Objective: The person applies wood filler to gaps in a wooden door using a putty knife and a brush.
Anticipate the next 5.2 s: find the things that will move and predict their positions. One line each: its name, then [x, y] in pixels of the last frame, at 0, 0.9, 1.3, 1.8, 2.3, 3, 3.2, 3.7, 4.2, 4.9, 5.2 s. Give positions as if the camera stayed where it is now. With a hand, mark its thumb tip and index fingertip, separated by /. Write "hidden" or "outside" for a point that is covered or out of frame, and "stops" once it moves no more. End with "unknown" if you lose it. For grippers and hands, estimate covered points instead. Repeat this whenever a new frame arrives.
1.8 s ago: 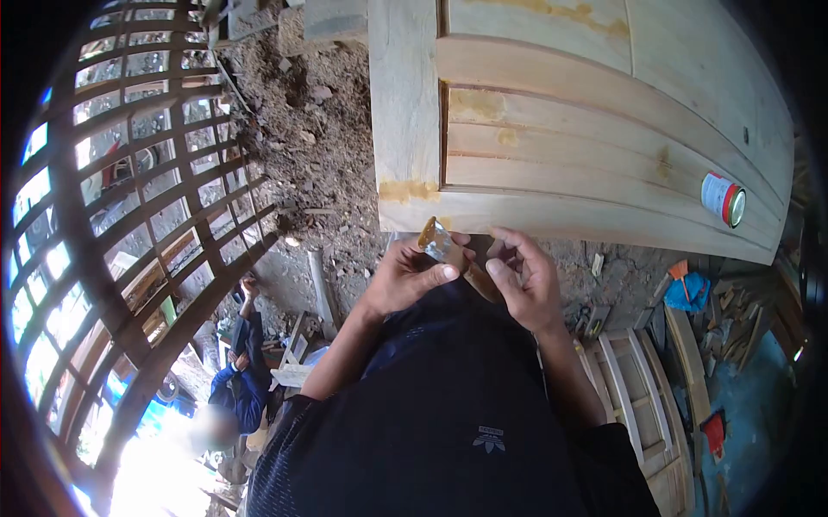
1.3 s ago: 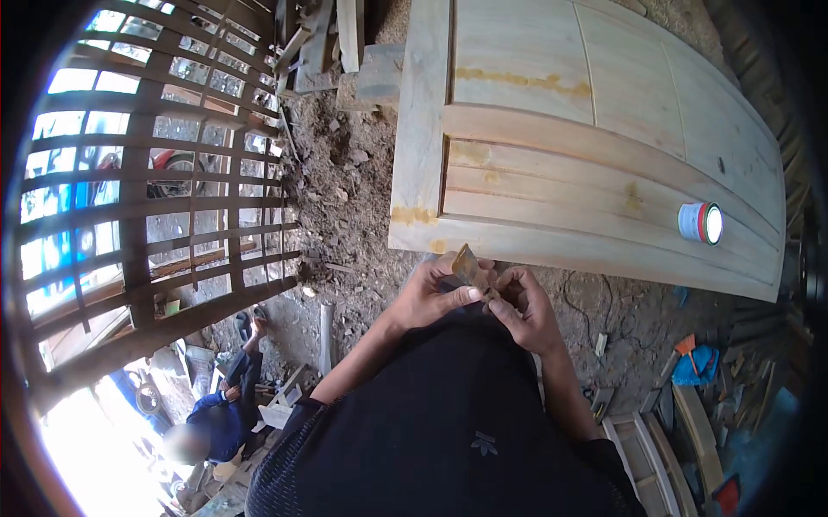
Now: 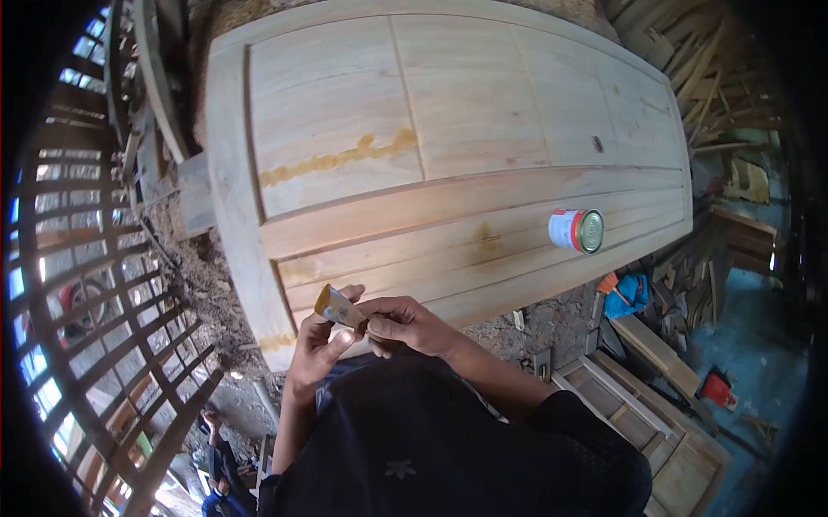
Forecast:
putty knife with wooden handle: [352, 317] [537, 122] [532, 112] [540, 124] [519, 131] [542, 161] [520, 164] [532, 156] [526, 161] [526, 173] [533, 171]
left hand: [352, 337]/[353, 294] [259, 287]/[244, 283] [215, 269]/[206, 274] [231, 253]/[222, 259] stops
right hand: [371, 324]/[349, 313] [546, 132]/[537, 125] [534, 115]/[533, 114] [541, 124]/[535, 123] [526, 125]/[518, 121] [550, 162]/[542, 160] [526, 171]/[522, 166] [540, 165]/[533, 159] [531, 166]/[532, 170] [529, 176]/[526, 170] [534, 159]/[531, 156]

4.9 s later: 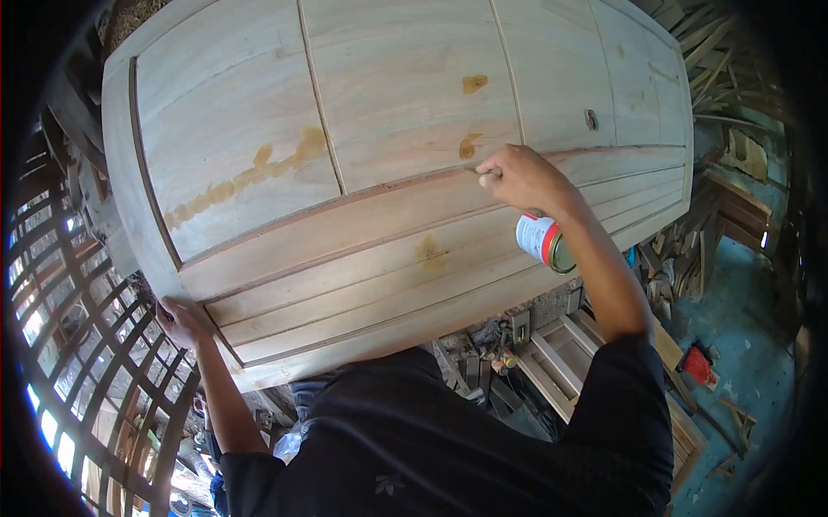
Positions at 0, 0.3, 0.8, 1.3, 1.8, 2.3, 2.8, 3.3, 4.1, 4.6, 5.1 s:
putty knife with wooden handle: [484, 176] [495, 172] [487, 106] [492, 88] [486, 95] [377, 57] [346, 67] [376, 33] [349, 29] [326, 48] [327, 55]
left hand: [162, 297]/[160, 303] [163, 299]/[160, 300] [163, 298]/[160, 301] [163, 300]/[160, 302] [164, 300]/[159, 302] [143, 274]/[138, 277] stops
right hand: [488, 181]/[485, 169] [497, 156]/[493, 149] [495, 108]/[492, 100] [492, 97]/[491, 99] [486, 102]/[482, 95] [389, 66]/[372, 50] [355, 72]/[362, 75] [381, 37]/[379, 41] [353, 36]/[354, 33] [325, 35]/[332, 37] [328, 54]/[334, 51]

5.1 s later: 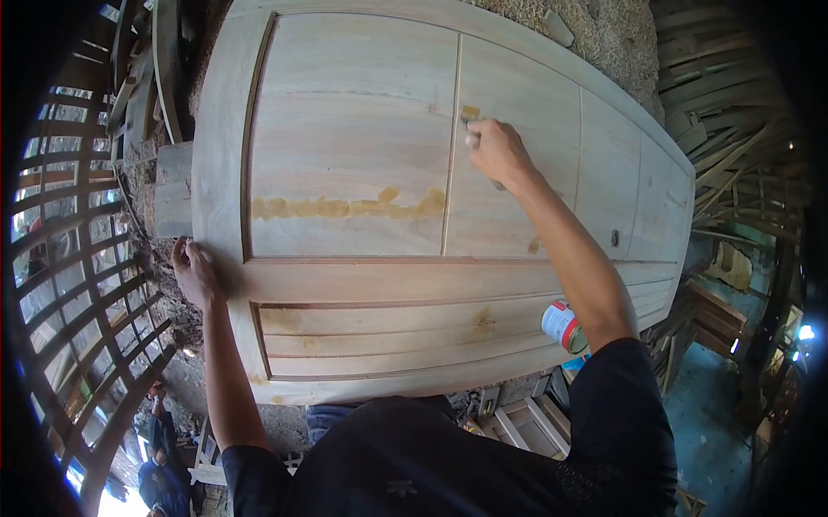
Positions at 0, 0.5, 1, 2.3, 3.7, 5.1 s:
putty knife with wooden handle: [471, 134] [466, 127] [488, 133] [499, 126] [515, 201] [505, 193]
right hand: [475, 135]/[476, 133] [471, 135]/[471, 135] [488, 131]/[487, 134] [506, 125]/[505, 132] [522, 208]/[512, 196] [501, 213]/[490, 198]

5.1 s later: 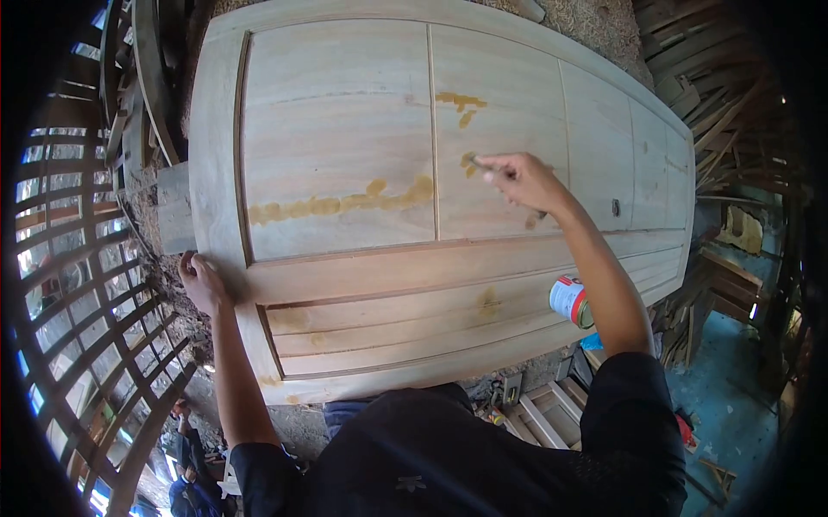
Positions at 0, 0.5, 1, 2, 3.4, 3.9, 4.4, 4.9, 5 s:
putty knife with wooden handle: [489, 169] [463, 122] [516, 108] [512, 136] [506, 126] [559, 121] [532, 135] [527, 129] [539, 133]
right hand: [487, 190]/[476, 177] [469, 126]/[473, 134] [515, 117]/[511, 108] [512, 130]/[514, 132] [508, 128]/[505, 126] [570, 121]/[555, 118] [536, 137]/[535, 140] [530, 128]/[531, 130] [541, 136]/[536, 135]

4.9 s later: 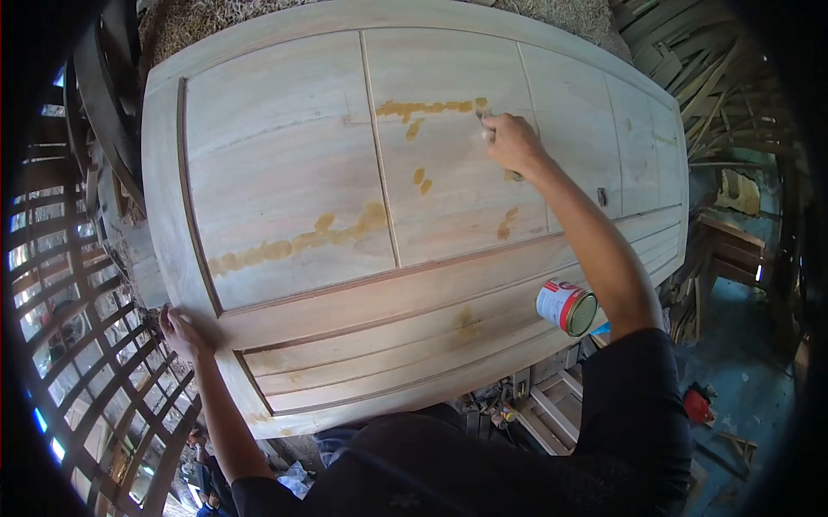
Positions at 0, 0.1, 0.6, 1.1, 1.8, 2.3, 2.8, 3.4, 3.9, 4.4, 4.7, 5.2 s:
putty knife with wooden handle: [486, 128] [499, 131] [504, 133] [519, 122] [522, 131] [540, 123] [516, 135] [489, 327] [513, 448] [587, 417] [619, 369] [648, 326]
left hand: [167, 309]/[166, 304] [166, 309]/[167, 304] [167, 310]/[166, 306] [167, 309]/[166, 305] [168, 309]/[168, 305] [167, 310]/[165, 305] [168, 310]/[166, 305] [255, 431]/[230, 433] [406, 432]/[410, 424] [518, 409]/[507, 393] [593, 349]/[618, 313] [583, 344]/[600, 297]
right hand: [489, 126]/[491, 128] [500, 134]/[497, 133] [504, 136]/[499, 122] [518, 125]/[513, 113] [524, 132]/[517, 117] [541, 125]/[534, 112] [522, 132]/[519, 130] [491, 327]/[468, 323] [520, 447]/[510, 435] [598, 414]/[591, 403] [630, 365]/[623, 350] [654, 323]/[646, 310]

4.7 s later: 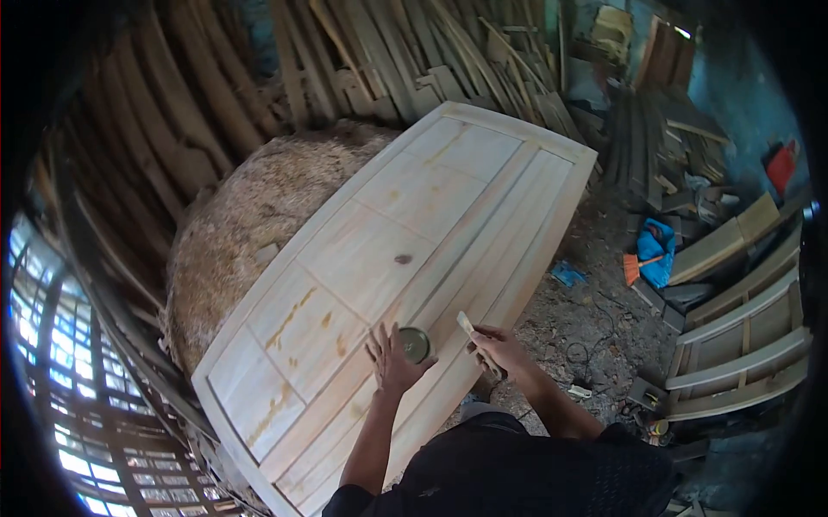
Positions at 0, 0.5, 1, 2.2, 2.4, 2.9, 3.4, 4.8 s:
putty knife with wooden handle: [479, 345] [457, 290] [409, 325] [416, 337] [418, 335] [424, 326] [436, 321] [239, 440]
round metal can lid: [411, 345] [411, 344] [373, 414] [385, 449] [390, 433] [393, 372] [404, 351] [236, 449]
left hand: [434, 358]/[396, 323] [432, 361]/[399, 325] [378, 401]/[368, 408] [395, 438]/[379, 449] [405, 421]/[382, 434] [429, 363]/[373, 361] [434, 354]/[394, 324] [239, 464]/[230, 469]
right hand: [476, 333]/[467, 329] [446, 285]/[438, 287] [411, 322]/[407, 325] [424, 330]/[411, 333] [428, 327]/[416, 333] [427, 328]/[414, 324] [422, 317]/[412, 312] [232, 436]/[236, 432]

